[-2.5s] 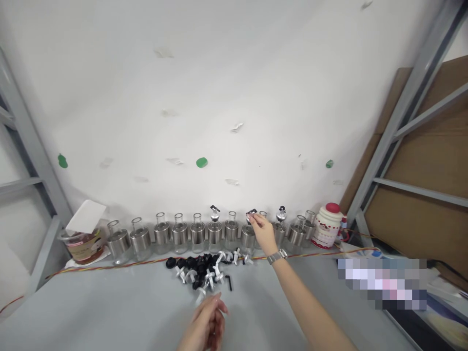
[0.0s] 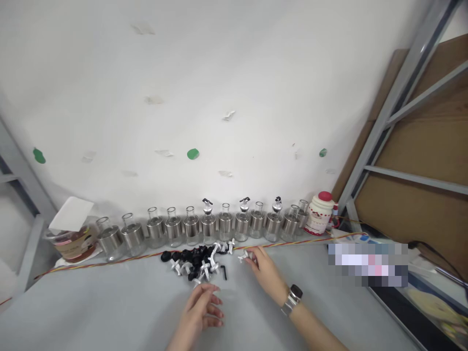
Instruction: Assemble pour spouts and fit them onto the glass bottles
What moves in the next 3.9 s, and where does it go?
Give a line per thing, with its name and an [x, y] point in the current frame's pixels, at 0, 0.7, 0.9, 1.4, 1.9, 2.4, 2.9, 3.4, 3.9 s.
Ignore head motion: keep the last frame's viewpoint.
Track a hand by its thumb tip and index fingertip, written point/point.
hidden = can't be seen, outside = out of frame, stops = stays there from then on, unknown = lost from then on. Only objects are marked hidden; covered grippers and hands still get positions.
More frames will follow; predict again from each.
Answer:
silver spout body: [244, 256] [243, 269] [246, 260] [240, 266] [236, 270] [227, 283] [226, 294] [226, 297] [218, 303]
black rubber stopper: hidden hidden hidden [194, 269] [209, 281] [211, 292] [217, 296] [217, 300] [211, 305]
right hand: [248, 259]/[245, 255] [244, 277]/[237, 266] [247, 268]/[242, 255] [239, 264]/[237, 267] [240, 263]/[237, 266] [235, 279]/[238, 284] [231, 292]/[235, 292] [228, 292]/[230, 296] [225, 302]/[220, 312]

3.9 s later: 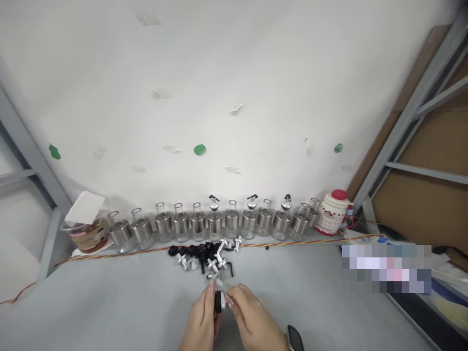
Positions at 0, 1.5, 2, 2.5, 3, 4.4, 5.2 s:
silver spout body: [224, 300] [233, 302] [235, 302] [235, 301] [230, 296] [223, 285] [226, 294]
black rubber stopper: [218, 301] [227, 303] [230, 305] [225, 302] [219, 298] [217, 293] [221, 305]
small black spout collar: [267, 248] [267, 248] [267, 248] [267, 248] [267, 246] [257, 250] [229, 281]
left hand: [217, 291]/[225, 301] [230, 312]/[229, 304] [234, 307]/[234, 308] [235, 310]/[234, 290] [233, 303]/[230, 288] [226, 290]/[224, 274] [235, 301]/[230, 298]
right hand: [232, 300]/[227, 309] [233, 287]/[231, 304] [234, 284]/[236, 304] [269, 246]/[273, 246] [263, 243]/[265, 243] [255, 247]/[254, 252] [233, 278]/[225, 265]

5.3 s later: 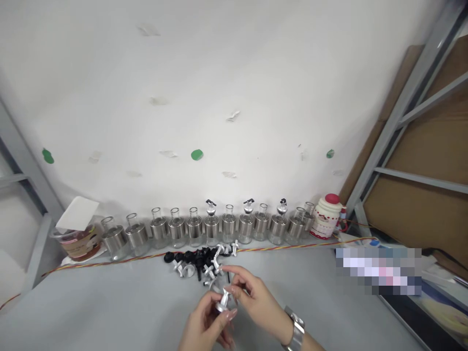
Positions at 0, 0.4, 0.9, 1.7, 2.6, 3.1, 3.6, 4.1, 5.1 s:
silver spout body: [223, 301] [224, 302] [211, 290] [213, 303] [211, 300] [212, 317] [219, 318] [215, 310] [218, 323]
small black spout collar: [226, 288] [229, 288] [213, 283] [213, 297] [206, 291] [208, 295] [210, 301] [212, 306] hidden
black L-shaped spout flap: [228, 276] [228, 276] [229, 277] [234, 268] [226, 286] [212, 323] [219, 311] [229, 304] [221, 321]
left hand: [233, 309]/[227, 307] [231, 311]/[228, 302] [218, 290]/[216, 287] [225, 296]/[221, 307] [206, 275]/[222, 279] [207, 285]/[220, 283] [230, 326]/[227, 283] [222, 317]/[222, 308] [225, 325]/[230, 327]
right hand: [229, 288]/[222, 271] [231, 288]/[218, 277] [231, 274]/[229, 267] [237, 268]/[239, 273] [232, 285]/[229, 271] [216, 314]/[220, 298] [224, 302]/[234, 295] [232, 299]/[242, 289] [226, 304]/[241, 300]

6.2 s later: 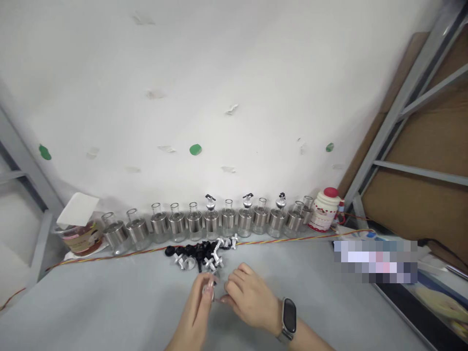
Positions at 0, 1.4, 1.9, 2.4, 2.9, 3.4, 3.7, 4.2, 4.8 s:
silver spout body: [211, 290] [219, 309] [272, 192] [264, 197] stops
black L-shaped spout flap: [214, 284] hidden [279, 186] [267, 189] [264, 192] stops
silver spout body: hidden hidden [219, 244] [219, 244] [219, 244] [219, 244] [219, 244] [218, 248] [217, 281]
left hand: [210, 282]/[216, 286] [216, 282]/[217, 273] [212, 279]/[219, 272] [212, 278]/[219, 274] [213, 279]/[220, 275] [215, 281]/[222, 277] [212, 282]/[223, 282] [222, 291]/[225, 309] [213, 288]/[214, 268]
right hand: [221, 297]/[226, 299] [222, 317]/[217, 299] [273, 187]/[274, 190] [263, 191]/[265, 192] [260, 195]/[260, 192] [259, 196]/[260, 194] [266, 191]/[268, 184] [222, 265]/[216, 259] [218, 267]/[219, 275]

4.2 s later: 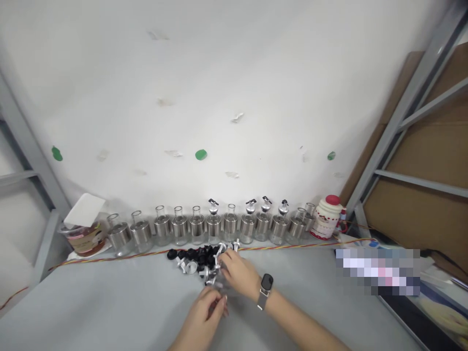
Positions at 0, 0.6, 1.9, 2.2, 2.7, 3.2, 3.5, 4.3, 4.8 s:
silver spout body: [221, 253] [220, 286] [221, 291] [224, 300] [225, 295] [230, 299] [229, 303] [227, 296] [229, 297]
black rubber stopper: hidden hidden [227, 288] [231, 296] [229, 290] [234, 298] [234, 301] [232, 295] [237, 292]
left hand: [225, 295]/[227, 314] [216, 293]/[217, 272] [224, 296]/[226, 302] [226, 305]/[226, 318] [226, 297]/[229, 306] [226, 307]/[229, 308] [233, 306]/[229, 325] [223, 306]/[228, 298] [229, 292]/[232, 317]
right hand: [225, 269]/[218, 263] [221, 271]/[222, 279] [232, 282]/[233, 282] [231, 294]/[237, 292] [231, 286]/[232, 286] [232, 279]/[234, 302] [236, 286]/[235, 310] [234, 287]/[233, 304] [244, 281]/[244, 312]

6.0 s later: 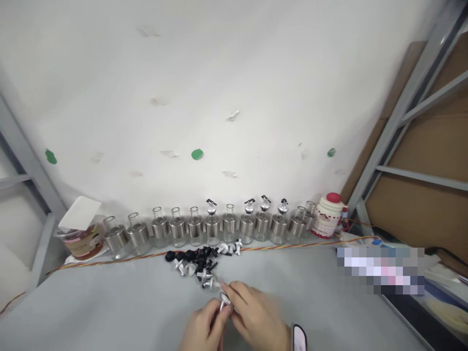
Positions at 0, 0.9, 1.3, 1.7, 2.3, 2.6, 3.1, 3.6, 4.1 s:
silver spout body: [224, 301] [208, 290] [207, 285] [217, 290] [217, 299] [216, 300] [217, 301] [217, 301] [219, 305]
black rubber stopper: hidden [216, 296] [213, 299] [213, 302] [209, 307] [208, 307] [209, 308] [208, 309] [214, 315]
small black spout collar: hidden [229, 252] [229, 260] [225, 275] [225, 284] [224, 286] [224, 288] [223, 292] [225, 294]
left hand: [228, 304]/[224, 325] [210, 276]/[216, 286] [219, 287]/[211, 283] [222, 296]/[224, 288] [228, 299]/[228, 296] [227, 300]/[227, 297] [228, 302]/[229, 299] [227, 303]/[227, 300] [233, 307]/[227, 298]
right hand: [234, 306]/[219, 282] [233, 255]/[227, 251] [236, 261]/[226, 257] [226, 275]/[225, 274] [226, 283]/[227, 284] [226, 285]/[227, 285] [225, 288]/[223, 290] [229, 298]/[217, 288] [233, 252]/[226, 244]

